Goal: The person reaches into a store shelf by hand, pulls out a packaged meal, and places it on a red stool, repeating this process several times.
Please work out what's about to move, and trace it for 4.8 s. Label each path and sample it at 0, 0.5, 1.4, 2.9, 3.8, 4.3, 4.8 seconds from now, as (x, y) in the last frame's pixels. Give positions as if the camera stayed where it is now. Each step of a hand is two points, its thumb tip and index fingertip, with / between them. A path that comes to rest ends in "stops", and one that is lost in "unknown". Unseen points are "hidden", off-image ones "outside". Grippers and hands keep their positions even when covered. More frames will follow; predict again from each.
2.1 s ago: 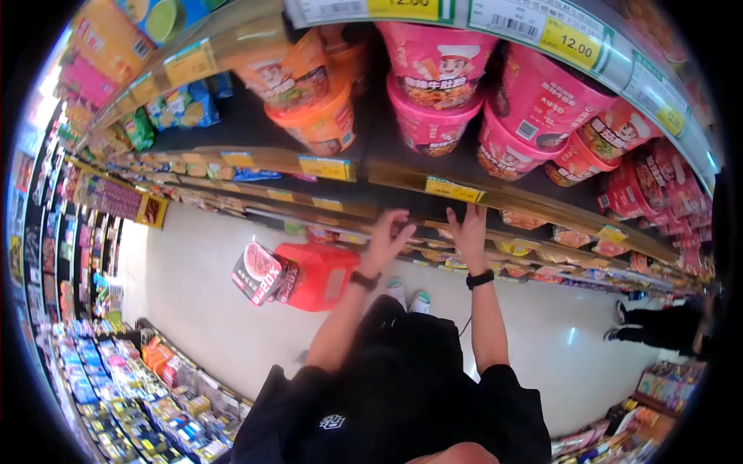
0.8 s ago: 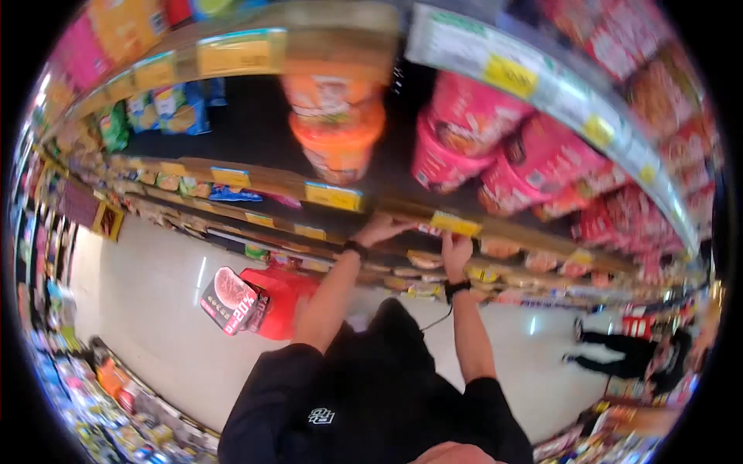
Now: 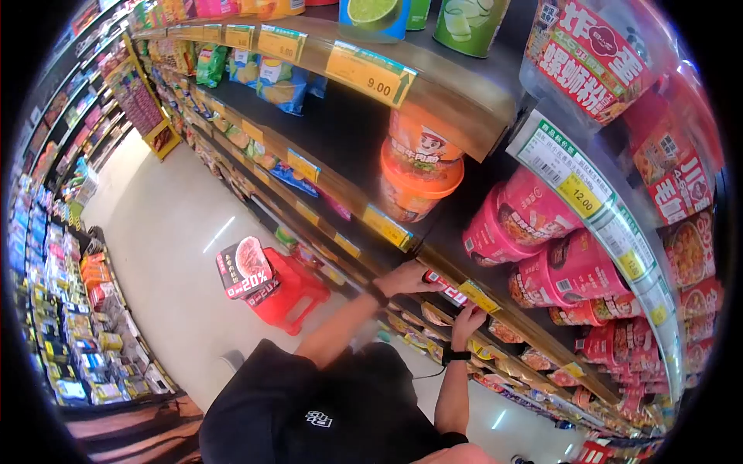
black and red spicy chicken rice box: (446, 288) (446, 291) (398, 264) (235, 261) (277, 254) (395, 279) hidden
left hand: (441, 290)/(443, 268) (444, 292)/(444, 281) (378, 288)/(375, 260) (223, 280)/(224, 273) (260, 279)/(261, 272) (357, 286)/(370, 253) (420, 274)/(424, 266)
right hand: (474, 298)/(471, 298) (470, 304)/(467, 306) (436, 288)/(453, 279) (252, 274)/(258, 273) (291, 276)/(299, 264) (398, 304)/(416, 295) (461, 298)/(472, 293)

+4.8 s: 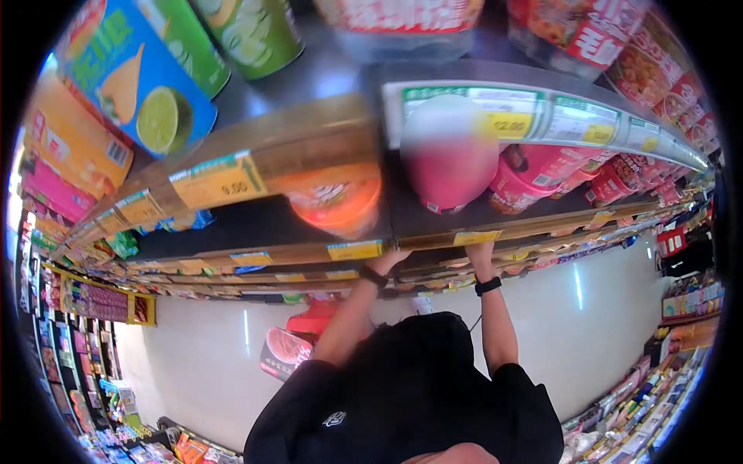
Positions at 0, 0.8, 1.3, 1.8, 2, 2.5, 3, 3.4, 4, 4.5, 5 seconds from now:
black and red shredded pork rice box: (286, 353) (286, 353) (286, 353) (288, 353) (288, 353) (290, 353) (287, 348) (321, 317) (438, 261) (437, 256) (436, 251)
left hand: (415, 247)/(412, 237) (401, 260)/(395, 248) (350, 283)/(344, 270) (292, 368)/(267, 377) (290, 370)/(269, 378) (296, 370)/(293, 367) (295, 371)/(296, 367) (327, 352)/(310, 337) (421, 281)/(410, 252) (423, 244)/(419, 238) (425, 248)/(412, 237)
right hand: (463, 234)/(469, 224) (458, 235)/(461, 224) (370, 298)/(369, 295) (315, 340)/(304, 329) (306, 354)/(295, 337) (298, 361)/(293, 342) (302, 354)/(296, 344) (345, 326)/(339, 311) (453, 270)/(461, 249) (468, 243)/(468, 233) (465, 242)/(468, 233)

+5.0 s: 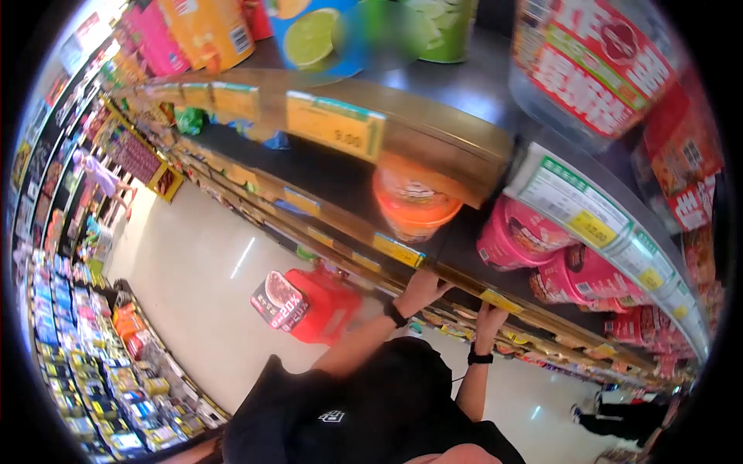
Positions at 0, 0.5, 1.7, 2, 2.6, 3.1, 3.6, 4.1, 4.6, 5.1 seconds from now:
black and red spicy chicken rice box: (276, 299) (276, 299) (276, 299) (281, 298) (301, 282) (381, 271) hidden hidden hidden hidden
left hand: (452, 284)/(447, 267) (367, 312)/(361, 294) (280, 322)/(275, 316) (273, 320)/(265, 318) (294, 311)/(289, 307) (346, 286)/(340, 276) (386, 260)/(375, 251) (386, 243)/(385, 234) (398, 236)/(396, 227) (406, 298)/(406, 284)
right hand: (486, 300)/(492, 293) (427, 311)/(429, 308) (299, 302)/(301, 288) (304, 309)/(303, 291) (320, 298)/(328, 277) (390, 296)/(409, 288) (430, 271)/(438, 271) (399, 269)/(418, 262) (399, 272)/(416, 258) (394, 313)/(401, 303)

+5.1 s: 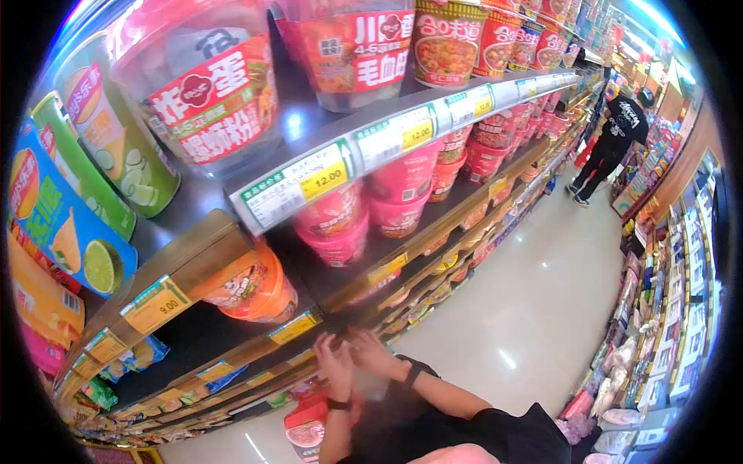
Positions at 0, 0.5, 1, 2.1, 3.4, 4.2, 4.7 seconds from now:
black and red rice meal box: (308, 438) (308, 438) (308, 438) (308, 438) (315, 437) (324, 436) (325, 371)
left hand: (345, 343)/(333, 337) (367, 347)/(360, 340) (376, 348)/(372, 337) (397, 341)/(394, 335) (322, 456)/(315, 462) (331, 456)/(328, 458) (315, 413)/(297, 407)
right hand: (356, 359)/(351, 350) (371, 351)/(363, 342) (382, 349)/(373, 343) (405, 344)/(397, 341) (325, 433)/(318, 430) (328, 429)/(319, 422) (348, 375)/(346, 359)

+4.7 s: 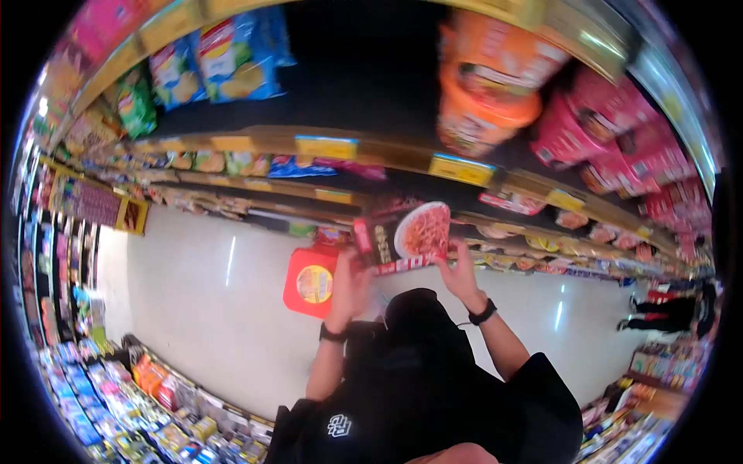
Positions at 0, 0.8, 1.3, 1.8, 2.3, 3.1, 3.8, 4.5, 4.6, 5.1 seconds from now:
black and red rice meal box: (403, 238) (462, 184) (468, 189) (449, 187) (449, 186) (450, 184) (459, 187) (451, 188) (444, 186) (451, 186)
left hand: (373, 269)/(362, 251) (419, 185)/(409, 174) (435, 180)/(419, 169) (438, 186)/(423, 179) (437, 190)/(420, 184) (438, 186)/(427, 186) (456, 192)/(433, 179) (443, 189)/(431, 183) (433, 188)/(420, 184) (465, 211)/(452, 187)
right hand: (433, 259)/(445, 243) (479, 197)/(517, 189) (493, 205)/(533, 195) (514, 199)/(549, 193) (542, 204)/(570, 208) (556, 214)/(595, 220) (556, 213)/(591, 217) (557, 214)/(590, 216) (556, 214)/(591, 216) (544, 216)/(566, 211)

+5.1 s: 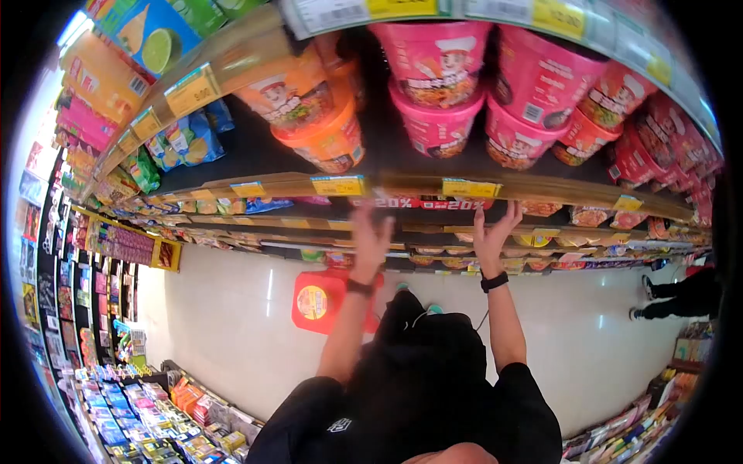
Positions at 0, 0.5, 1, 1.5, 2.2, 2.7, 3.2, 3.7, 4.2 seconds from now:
black and red shredded pork rice box: (454, 204) (440, 204) (437, 212) (458, 228) (411, 273) (351, 280) (281, 305) (292, 307) (276, 304)
left hand: (390, 220)/(369, 200) (432, 219)/(415, 194) (429, 227)/(418, 189) (440, 254)/(421, 203) (402, 303)/(375, 288) (345, 308)/(322, 296) (274, 313)/(278, 311) (296, 318)/(294, 316) (289, 319)/(297, 319)
right hand: (483, 211)/(512, 199) (484, 203)/(483, 196) (483, 203)/(492, 193) (495, 246)/(515, 221) (433, 262)/(429, 248) (369, 274)/(369, 264) (298, 297)/(301, 282) (316, 300)/(310, 286) (306, 295)/(300, 279)

